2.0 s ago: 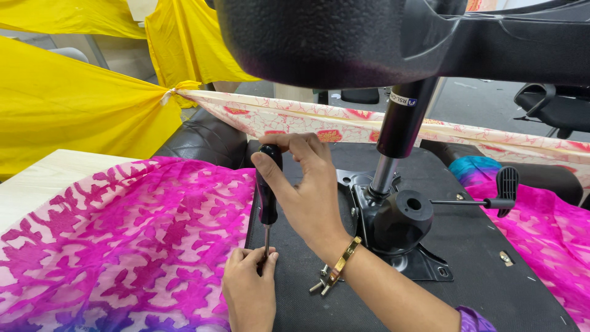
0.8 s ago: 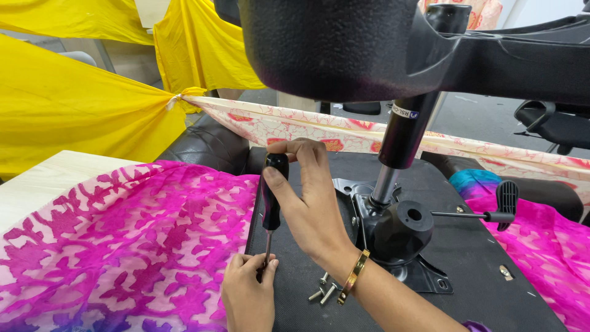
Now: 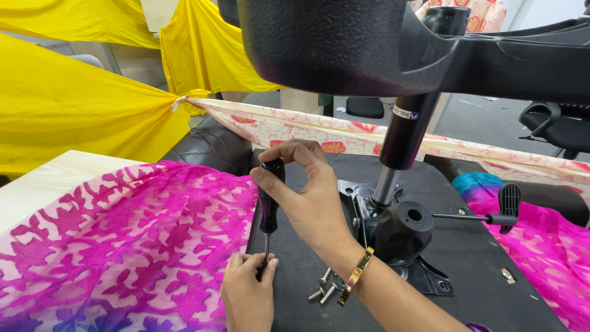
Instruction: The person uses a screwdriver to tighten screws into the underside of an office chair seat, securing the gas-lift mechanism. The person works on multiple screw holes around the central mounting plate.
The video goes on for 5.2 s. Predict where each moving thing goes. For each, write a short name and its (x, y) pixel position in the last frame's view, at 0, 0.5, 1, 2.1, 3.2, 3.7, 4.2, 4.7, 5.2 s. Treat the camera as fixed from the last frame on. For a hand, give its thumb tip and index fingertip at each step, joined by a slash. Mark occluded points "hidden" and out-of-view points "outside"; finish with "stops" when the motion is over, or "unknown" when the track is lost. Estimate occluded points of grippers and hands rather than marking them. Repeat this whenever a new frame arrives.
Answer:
right hand: (251, 176)/(263, 164) (249, 181)/(262, 175) (263, 176)/(258, 167) (269, 172)/(272, 165) (270, 165)/(278, 163) (261, 173)/(256, 167) (263, 173)/(262, 167) stops

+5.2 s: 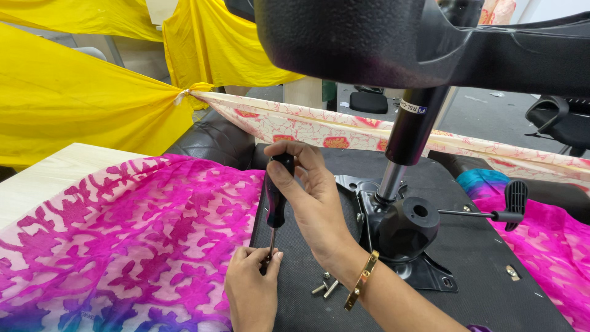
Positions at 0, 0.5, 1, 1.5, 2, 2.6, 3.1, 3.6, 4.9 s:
right hand: (270, 166)/(265, 159) (267, 166)/(263, 160) (267, 169)/(264, 159) (269, 165)/(266, 160) (268, 166)/(264, 157) (284, 156)/(266, 154) (281, 158)/(268, 152) (271, 166)/(271, 151) (271, 170)/(267, 161)

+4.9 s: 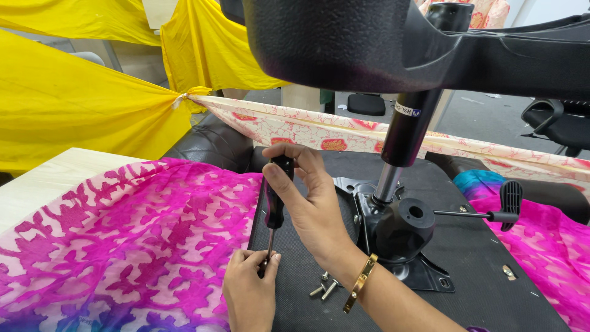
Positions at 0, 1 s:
right hand: (270, 172)/(265, 163) (279, 164)/(260, 155)

